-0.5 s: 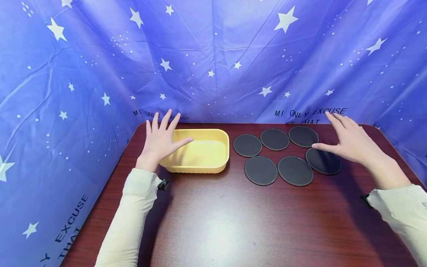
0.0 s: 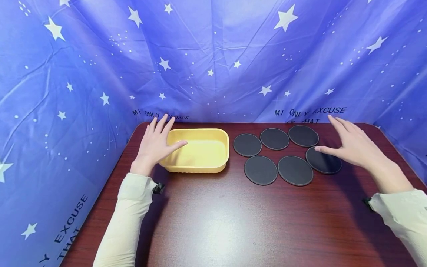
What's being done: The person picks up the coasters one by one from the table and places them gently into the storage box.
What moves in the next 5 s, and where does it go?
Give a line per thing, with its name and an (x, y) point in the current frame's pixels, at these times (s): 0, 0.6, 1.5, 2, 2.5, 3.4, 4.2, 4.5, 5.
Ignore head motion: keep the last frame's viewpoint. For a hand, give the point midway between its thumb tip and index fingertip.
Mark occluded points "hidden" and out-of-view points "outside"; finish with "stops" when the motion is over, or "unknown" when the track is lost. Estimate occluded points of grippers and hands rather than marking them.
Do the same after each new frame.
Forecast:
left hand: (182, 130) (177, 136) (172, 149) (168, 153) stops

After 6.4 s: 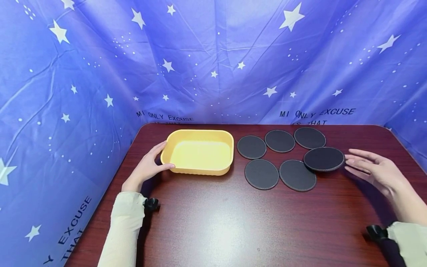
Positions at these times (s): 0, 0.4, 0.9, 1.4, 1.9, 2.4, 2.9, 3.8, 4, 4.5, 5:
round black coaster: (324, 159) (314, 157) (314, 157) (314, 154) (308, 151) (301, 149) (291, 149) (271, 144) (267, 143) (252, 141) (238, 141)
right hand: (357, 157) (345, 157) (338, 157) (339, 155) (334, 152) (326, 148) (314, 146) (292, 141) (288, 140) (272, 138) (257, 137)

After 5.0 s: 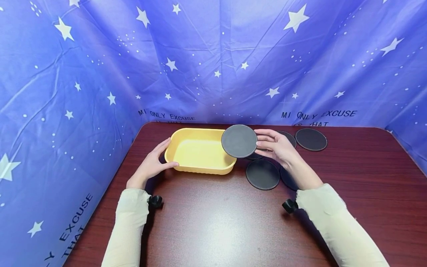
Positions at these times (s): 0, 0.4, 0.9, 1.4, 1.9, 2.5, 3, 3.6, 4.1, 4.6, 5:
round black coaster: (240, 141) (228, 142) (214, 143) (200, 146) (193, 151) (191, 154) stops
right hand: (259, 137) (247, 137) (231, 138) (215, 141) (206, 146) (205, 150) (205, 152) (207, 147) (211, 143) (221, 146) (230, 147)

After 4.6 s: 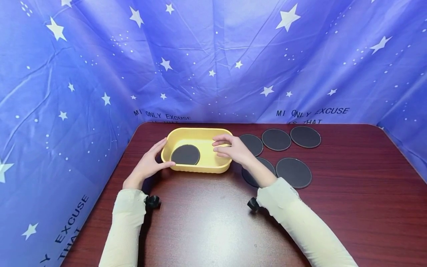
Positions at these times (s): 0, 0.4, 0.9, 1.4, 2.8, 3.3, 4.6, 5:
right hand: (216, 145) (226, 146) (240, 147) (251, 149) (293, 157) (304, 162) (302, 171) (306, 170)

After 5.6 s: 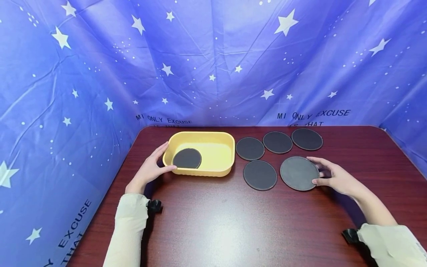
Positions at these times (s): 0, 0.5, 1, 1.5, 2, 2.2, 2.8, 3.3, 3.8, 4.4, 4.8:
round black coaster: (300, 174) (300, 174) (300, 173) (299, 172) (296, 169) (295, 169) (285, 166) (278, 160) (275, 157) (269, 151) (264, 147)
right hand: (314, 170) (314, 172) (316, 170) (315, 169) (312, 166) (310, 165) (300, 162) (293, 157) (289, 154) (283, 149) (279, 144)

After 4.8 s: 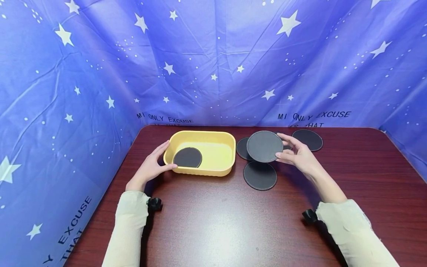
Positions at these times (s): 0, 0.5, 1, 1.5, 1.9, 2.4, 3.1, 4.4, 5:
round black coaster: (265, 147) (259, 143) (250, 142) (242, 142) (234, 143) (222, 144) (206, 147) (193, 154) (194, 157)
right hand: (279, 144) (273, 142) (265, 140) (257, 139) (249, 140) (236, 140) (220, 144) (204, 150) (205, 152)

